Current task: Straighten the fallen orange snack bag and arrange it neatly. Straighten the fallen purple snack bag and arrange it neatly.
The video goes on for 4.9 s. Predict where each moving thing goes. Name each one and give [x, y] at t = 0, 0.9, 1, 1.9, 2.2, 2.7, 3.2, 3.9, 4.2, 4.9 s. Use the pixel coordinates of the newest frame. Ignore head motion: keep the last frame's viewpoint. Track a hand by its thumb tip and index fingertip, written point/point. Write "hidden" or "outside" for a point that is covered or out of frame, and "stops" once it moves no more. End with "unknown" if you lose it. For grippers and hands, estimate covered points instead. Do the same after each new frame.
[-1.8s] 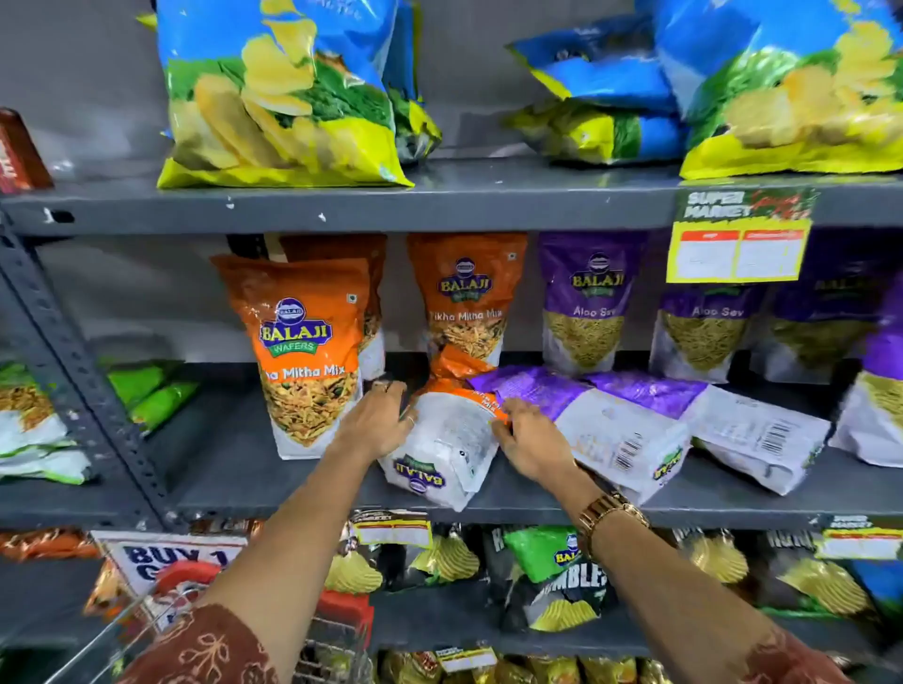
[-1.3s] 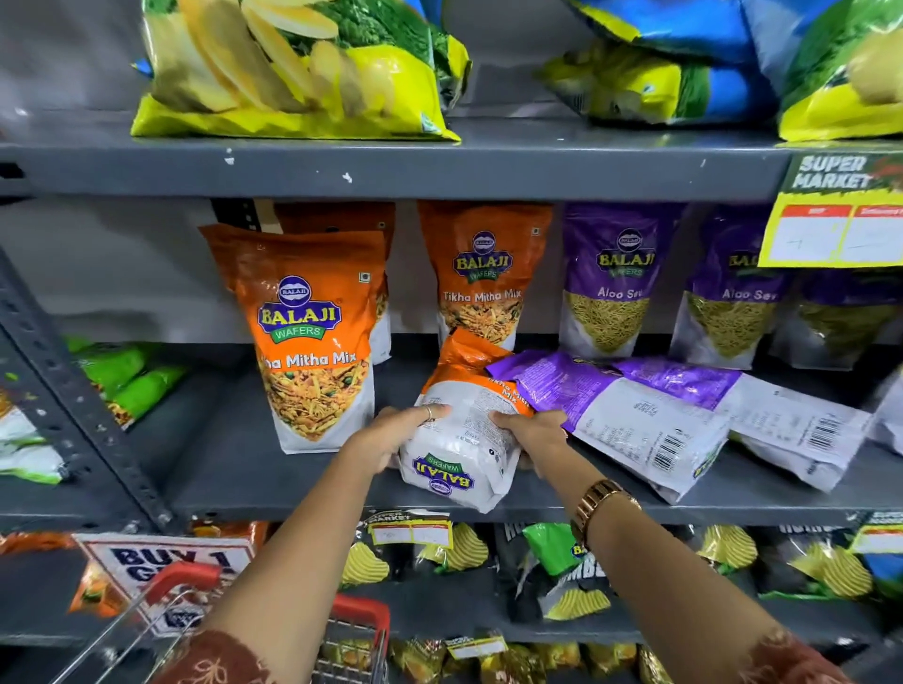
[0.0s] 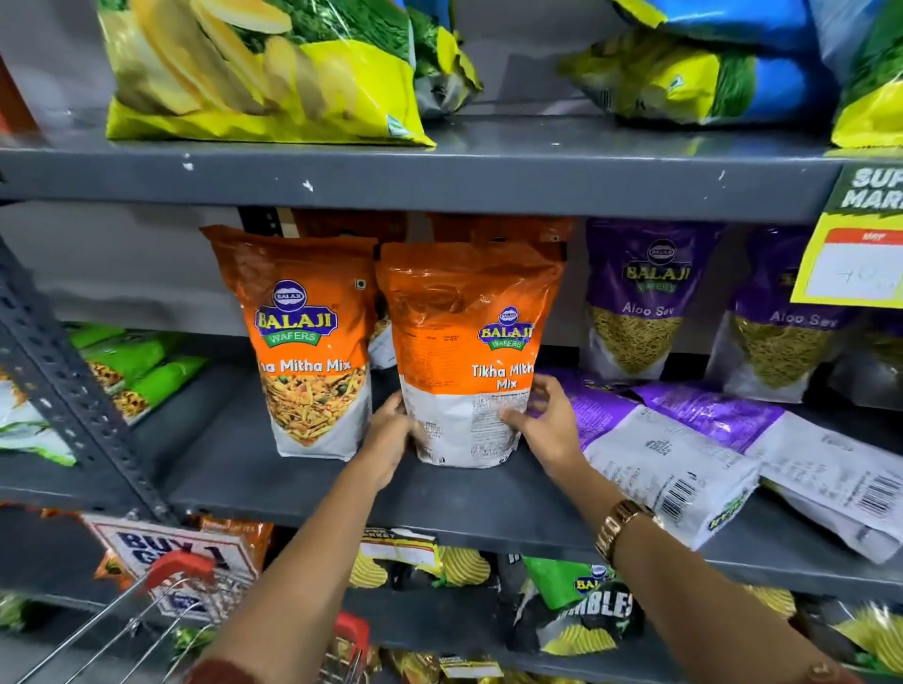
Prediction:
orange Balaji snack bag: [466, 353] [455, 388] [448, 381] [452, 385] [447, 390] stops
purple Aloo Sev snack bag: [652, 458] [652, 458] [652, 458] [652, 458] [652, 458] [647, 452] [625, 453] [641, 435] [638, 378] [622, 388]
left hand: [424, 431]/[428, 396] [423, 378]/[456, 395] [403, 385]/[429, 402] [408, 420]/[401, 426] [409, 436]/[391, 429] [417, 411]/[415, 425] [541, 436]/[539, 434] [642, 459]/[613, 433] [611, 442]/[590, 395] [565, 406]/[596, 414]
right hand: [500, 408]/[521, 383] [456, 456]/[479, 402] [465, 451]/[468, 399] [514, 418]/[497, 443] [512, 404]/[493, 424] [566, 385]/[554, 393] [666, 413]/[655, 412] [662, 408]/[672, 427] [677, 405]/[670, 400] [652, 419]/[649, 405]

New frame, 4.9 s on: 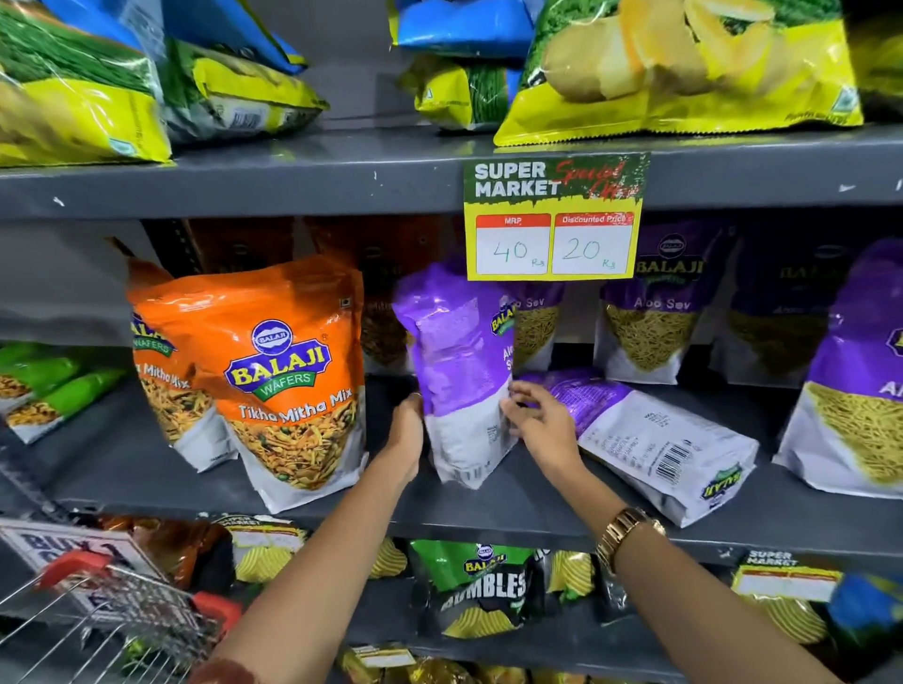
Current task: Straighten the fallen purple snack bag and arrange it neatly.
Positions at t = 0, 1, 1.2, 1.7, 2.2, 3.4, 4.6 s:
purple Aloo Sev snack bag: [463, 374] [468, 354] [466, 354] stops
purple Aloo Sev snack bag: [646, 440] [646, 440] [646, 440] [647, 437] [622, 439] [640, 363] [675, 374]
left hand: [423, 394]/[445, 400] [441, 385]/[430, 408] [441, 384]/[423, 405] [480, 402]/[481, 420] [592, 426]/[574, 446] [599, 401]/[613, 380] [639, 376]/[638, 380]
right hand: [501, 403]/[504, 390] [515, 391]/[513, 387] [517, 391]/[517, 395] [597, 384]/[582, 378] [647, 387]/[661, 392] [696, 398]/[716, 385] [708, 431]/[702, 406]

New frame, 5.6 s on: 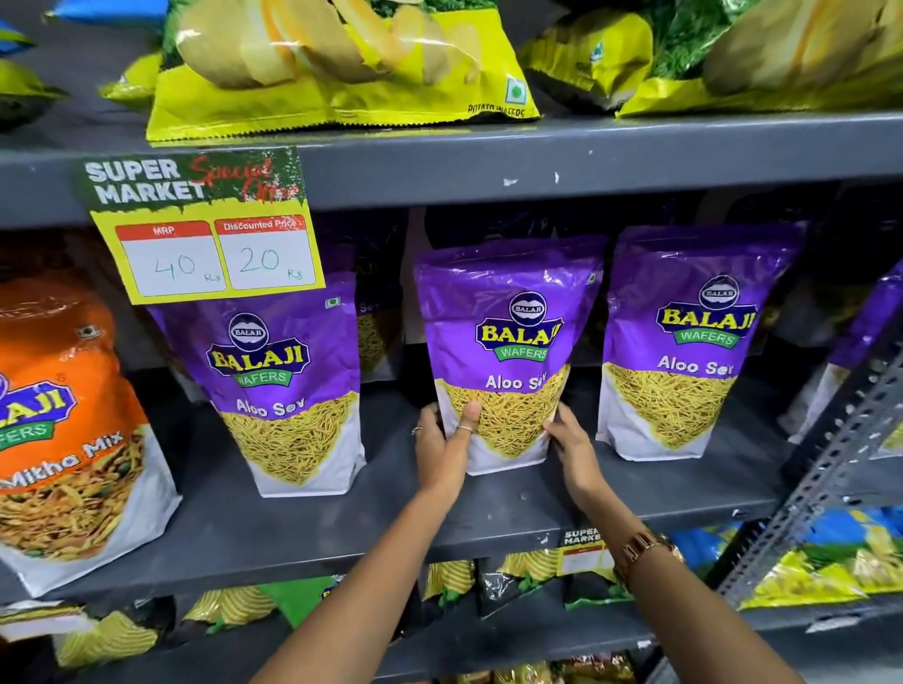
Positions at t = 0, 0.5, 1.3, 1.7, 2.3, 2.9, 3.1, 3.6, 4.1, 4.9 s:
purple Aloo Sev snack bag: [271, 381] [271, 381] [271, 381] [271, 381] [271, 381] [271, 381] [271, 381] [292, 373] [302, 380] [310, 377]
purple Aloo Sev snack bag: [508, 353] [513, 364] [498, 371] [508, 366] [512, 360] [526, 364] stops
left hand: [476, 404]/[457, 406] [469, 390]/[441, 384] [394, 263]/[407, 277] [415, 304]/[439, 308] [487, 412]/[447, 390] [338, 421]/[357, 424] [257, 421]/[277, 432] [271, 418]/[267, 403] [239, 372]/[228, 352] [228, 381]/[272, 385]
right hand: [544, 430]/[534, 400] [554, 421]/[553, 388] [591, 273]/[578, 288] [602, 274]/[594, 279] [569, 366]/[535, 371] [550, 377]/[556, 368] [439, 372]/[447, 365] [317, 418]/[346, 380] [350, 338]/[374, 321] [378, 375]/[379, 373]

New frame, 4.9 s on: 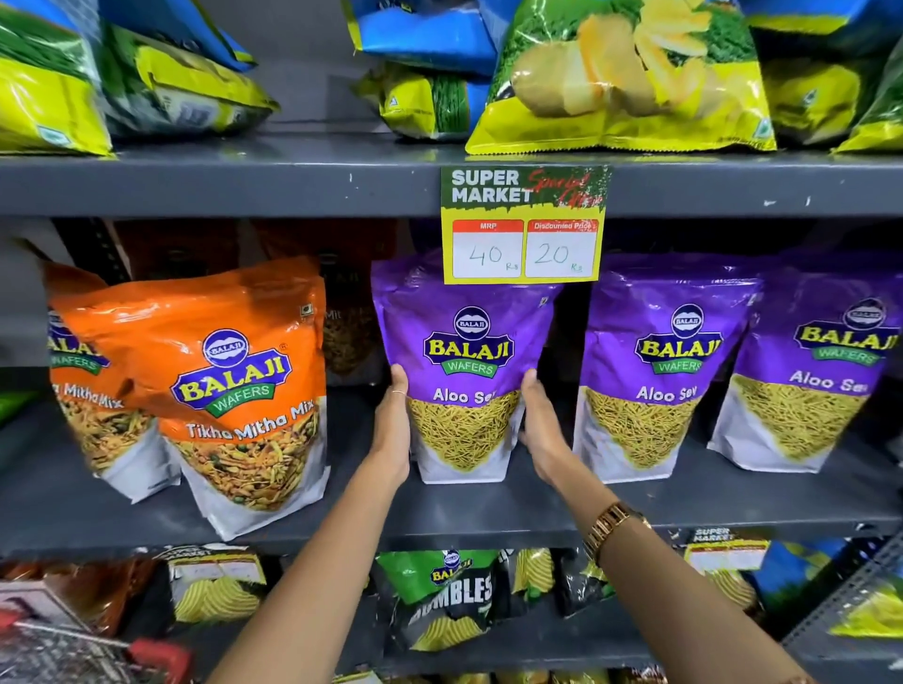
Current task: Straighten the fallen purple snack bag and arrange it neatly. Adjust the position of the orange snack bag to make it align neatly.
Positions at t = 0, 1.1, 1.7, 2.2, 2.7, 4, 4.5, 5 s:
orange Balaji snack bag: [230, 395] [254, 388] [295, 374] [295, 372] [294, 371] [305, 366] stops
orange Balaji snack bag: [96, 398] [96, 398] [96, 398] [96, 398] [96, 398] [111, 365] [86, 365] [101, 366]
purple Aloo Sev snack bag: [466, 367] [487, 364] stops
left hand: [399, 364]/[430, 371] [209, 412]/[175, 415] [249, 395]/[247, 382] [201, 313]/[200, 324] [260, 414]/[241, 376] [84, 384]/[86, 385] [77, 397]/[71, 395] [51, 418]/[111, 414]
right hand: [525, 370]/[512, 369] [305, 397]/[325, 376] [313, 397]/[346, 379] [288, 429]/[339, 373] [326, 356]/[339, 343] [139, 393]/[167, 367] [149, 395]/[182, 372] [157, 432]/[167, 421]

